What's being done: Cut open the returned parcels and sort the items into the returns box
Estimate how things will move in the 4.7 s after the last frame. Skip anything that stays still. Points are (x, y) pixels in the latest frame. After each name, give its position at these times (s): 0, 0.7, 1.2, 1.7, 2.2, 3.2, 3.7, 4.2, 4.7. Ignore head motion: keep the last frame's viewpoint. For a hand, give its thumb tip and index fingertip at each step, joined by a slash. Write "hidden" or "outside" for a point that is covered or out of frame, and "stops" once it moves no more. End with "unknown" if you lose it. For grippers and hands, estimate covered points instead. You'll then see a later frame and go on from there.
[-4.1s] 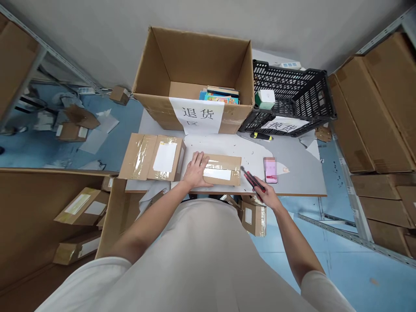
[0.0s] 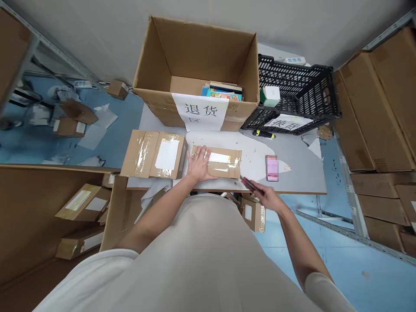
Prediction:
red and black utility knife: hidden (247, 172) (242, 185) stops

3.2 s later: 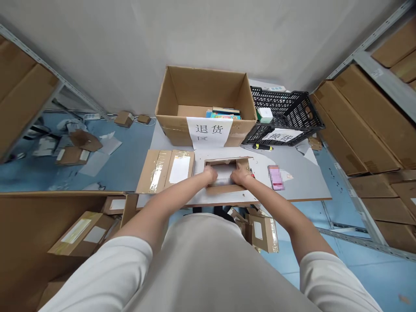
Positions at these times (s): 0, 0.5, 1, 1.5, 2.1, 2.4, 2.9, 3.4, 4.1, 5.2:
long taped cardboard parcel: (226, 175) (226, 176) (226, 176) (227, 175) (231, 172) (228, 170) (235, 174) stops
blue and white book: hidden hidden hidden (223, 176) (225, 167) (241, 152) (242, 146) (251, 144) (254, 141) (241, 149)
white foam wrapping sheet: (224, 174) (224, 174) (221, 176) (221, 176) (221, 167) (235, 153) (251, 141) (199, 141) (202, 154) (211, 141)
left hand: (216, 184)/(218, 181) (218, 192)/(207, 180) (226, 195)/(208, 175) (224, 192)/(209, 175) (224, 187)/(210, 169) (227, 180)/(208, 159) (225, 160)/(220, 153) (178, 156)/(179, 151) (191, 155)/(175, 141) (219, 168)/(219, 166)

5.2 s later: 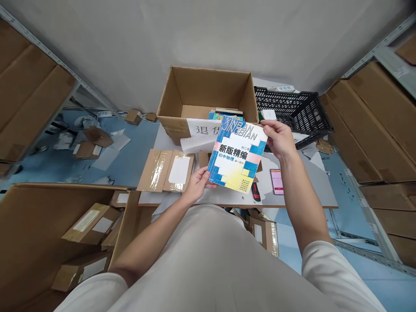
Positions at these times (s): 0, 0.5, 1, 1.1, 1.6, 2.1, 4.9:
long taped cardboard parcel: (205, 161) (205, 161) (205, 161) (205, 161) (205, 161) (205, 161) (229, 168)
blue and white book: (237, 154) (241, 159) (233, 150) (233, 150) (239, 156) (228, 141) (226, 115)
left hand: (212, 172)/(214, 170) (219, 175)/(229, 173) (208, 178)/(210, 172) (208, 179)/(210, 172) (209, 178)/(213, 175) (195, 172)/(207, 170) unknown
right hand: (264, 127)/(261, 123) (253, 138)/(251, 130) (255, 128)/(254, 121) (256, 128)/(255, 121) (267, 120)/(261, 114) (250, 124)/(248, 124) (245, 179)/(244, 176)

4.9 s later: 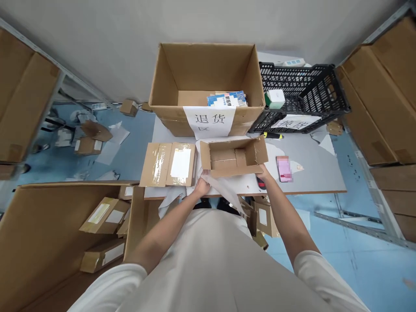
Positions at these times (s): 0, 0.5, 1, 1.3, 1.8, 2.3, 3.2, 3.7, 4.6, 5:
long taped cardboard parcel: (233, 158) (275, 177) (295, 268) (295, 268) hidden hidden hidden hidden hidden hidden
white foam wrapping sheet: hidden hidden (300, 263) (315, 263) hidden hidden hidden hidden hidden hidden
small cardboard parcel with white labels: (181, 165) (181, 165) (181, 165) (181, 165) (181, 165) (183, 163) (230, 167) (228, 167) (221, 167) (222, 164)
right hand: (250, 168)/(250, 165) (288, 220)/(301, 214) (311, 308)/(311, 306) (322, 305)/outside (270, 185)/(271, 179) (189, 146)/(190, 142) (246, 179)/(250, 173) (244, 178)/(246, 170) (242, 181)/(242, 172) (240, 175)/(240, 170)

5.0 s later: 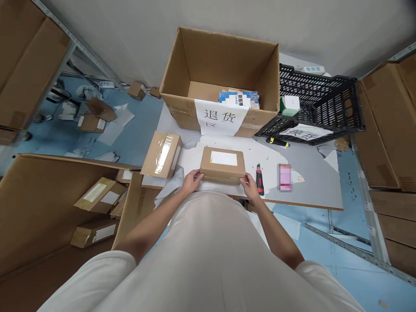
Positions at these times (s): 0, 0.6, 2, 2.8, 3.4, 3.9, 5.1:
red and black utility knife: (259, 180) (259, 180) (259, 180) (257, 174) (225, 164) (219, 163) (256, 179)
left hand: (204, 176)/(203, 170) (206, 169)/(204, 161) (201, 178)/(201, 170) (204, 166)/(202, 160) (211, 177)/(218, 171) (211, 176)/(219, 171) (222, 179)/(225, 153)
right hand: (240, 179)/(241, 173) (245, 169)/(242, 168) (239, 183)/(239, 174) (252, 178)/(258, 173) (235, 170)/(227, 160) (230, 167)/(216, 160) (260, 180)/(259, 174)

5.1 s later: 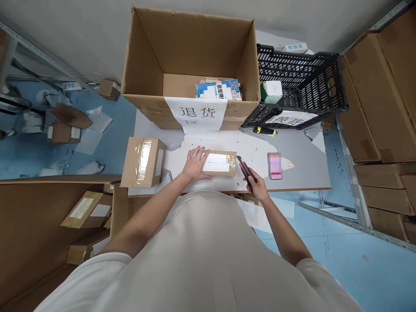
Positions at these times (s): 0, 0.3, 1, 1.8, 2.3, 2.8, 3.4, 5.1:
red and black utility knife: (246, 172) (246, 174) (254, 184) (234, 176) (235, 161) (238, 172) (238, 173) hidden
small cardboard parcel with white labels: (216, 163) (217, 164) (216, 161) (208, 163) stops
left hand: (211, 179)/(210, 151) (211, 176)/(209, 151) (214, 173)/(206, 149) (198, 161)/(191, 147) (190, 170)/(182, 168) (206, 178)/(203, 154) (206, 179)/(202, 153) (191, 180)/(188, 172)
right hand: (249, 176)/(248, 168) (248, 179)/(247, 169) (256, 189)/(256, 179) (234, 179)/(233, 177) (237, 162)/(236, 161) (240, 175)/(240, 164) (241, 179)/(237, 168) unknown

